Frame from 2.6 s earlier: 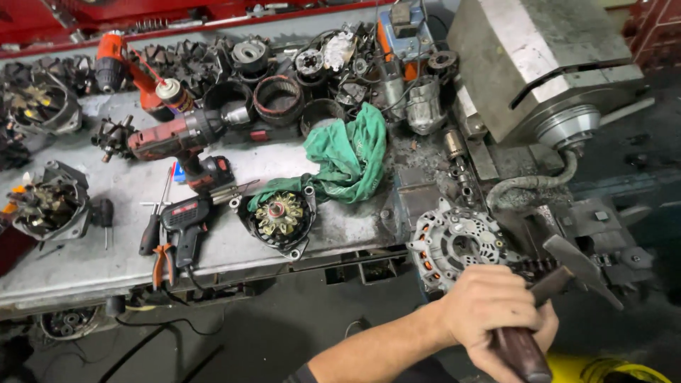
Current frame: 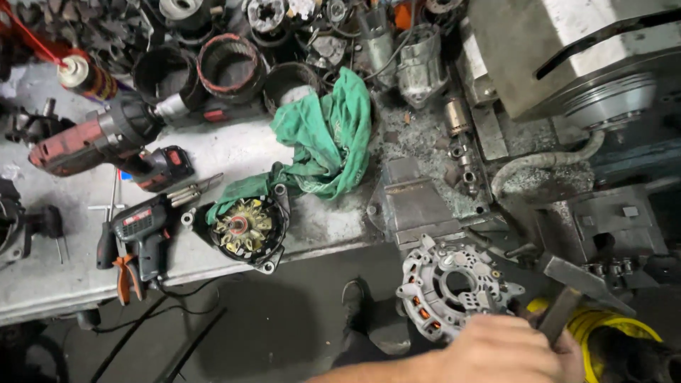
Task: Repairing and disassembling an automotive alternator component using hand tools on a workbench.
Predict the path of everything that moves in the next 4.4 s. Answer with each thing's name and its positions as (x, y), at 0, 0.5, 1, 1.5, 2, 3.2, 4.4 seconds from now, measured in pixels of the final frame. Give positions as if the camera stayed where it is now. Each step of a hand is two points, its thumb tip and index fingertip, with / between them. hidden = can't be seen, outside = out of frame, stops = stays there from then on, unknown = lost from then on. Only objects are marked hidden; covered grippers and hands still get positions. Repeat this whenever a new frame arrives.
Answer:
silver alternator housing with stator: (455, 287) (455, 287) (455, 287) (468, 292) (472, 286) (465, 278) (465, 278)
cross-peen hammer: hidden (561, 289) (552, 303) (588, 316) (573, 268) (559, 268) (605, 367)
screwdriver with dark red handle: hidden (412, 318) (410, 380) (396, 298) (432, 346) outside outside
left hand: (548, 363)/(544, 378) (392, 345)/(450, 324) outside/(447, 367) (441, 353)/(431, 291) (484, 364)/(439, 342) outside outside

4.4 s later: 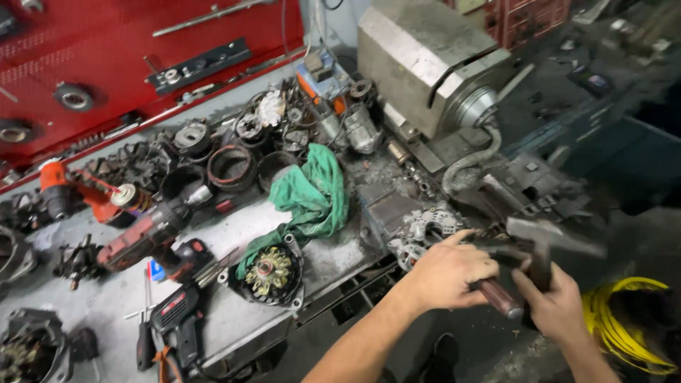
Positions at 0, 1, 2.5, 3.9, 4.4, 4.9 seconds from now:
cross-peen hammer: (543, 251) (601, 362) (594, 362) (603, 299) (551, 285) (546, 300)
screwdriver with dark red handle: (495, 295) (502, 284) (493, 277) (363, 219) (432, 269) (441, 291)
left hand: (492, 297)/(488, 275) (501, 291)/(493, 276) (502, 276)/(481, 272) (395, 209)/(393, 218) (457, 271)/(444, 267) (460, 287)/(441, 278)
right hand: (518, 278)/(520, 275) (572, 374)/(578, 366) (566, 355)/(558, 340) (579, 311)/(580, 333) (536, 300)/(533, 312) (529, 317)/(527, 330)

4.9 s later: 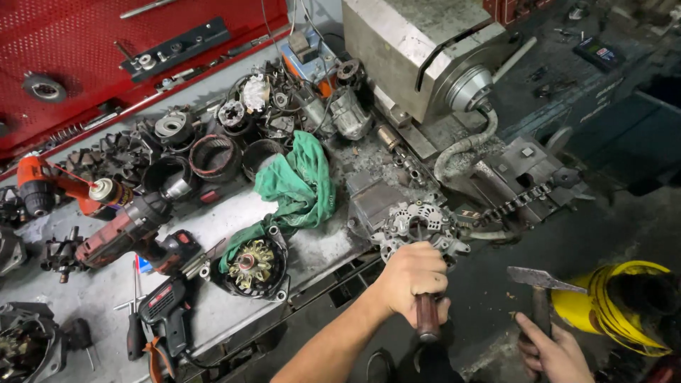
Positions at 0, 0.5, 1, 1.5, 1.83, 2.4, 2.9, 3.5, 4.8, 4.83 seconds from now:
silver alternator housing with stator: (419, 229) (419, 229) (419, 229) (419, 229) (419, 229) (419, 229) (419, 229) (419, 229) (441, 205) (447, 212)
cross-peen hammer: (543, 300) (533, 349) (456, 379) (478, 363) (472, 347) (480, 332) (467, 354) (544, 216) (388, 129) (387, 135)
screwdriver with dark red handle: (426, 309) (428, 288) (434, 270) (439, 272) (440, 264) (439, 268) (448, 273) (424, 282) (337, 214) (337, 214)
left hand: (446, 304)/(426, 294) (447, 289)/(432, 285) (455, 282)/(444, 281) (464, 278)/(451, 277) (465, 282)/(455, 275) (465, 284)/(457, 281) (469, 287)/(455, 282) (456, 279)/(440, 279) (434, 218)/(399, 202) (426, 226)/(403, 214)
right hand: (524, 317)/(522, 331) (526, 369)/(527, 344) outside/(504, 366) (515, 375)/(530, 360) (504, 373)/(523, 364) (518, 375)/(535, 367) outside/(518, 371) (532, 245)/(521, 237) (383, 137)/(379, 127) (384, 144)/(382, 133)

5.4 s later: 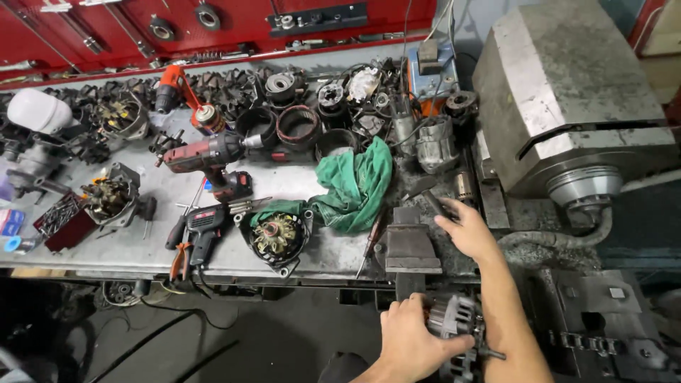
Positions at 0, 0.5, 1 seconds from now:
silver alternator housing with stator: (452, 335) (466, 346) (312, 381)
cross-peen hammer: (434, 201) (442, 212) (491, 265)
left hand: (467, 342)/(430, 312) (476, 344)/(442, 306) (269, 350)/(292, 330)
right hand: (439, 222)/(438, 201) (456, 237)/(454, 210) (498, 289)/(500, 250)

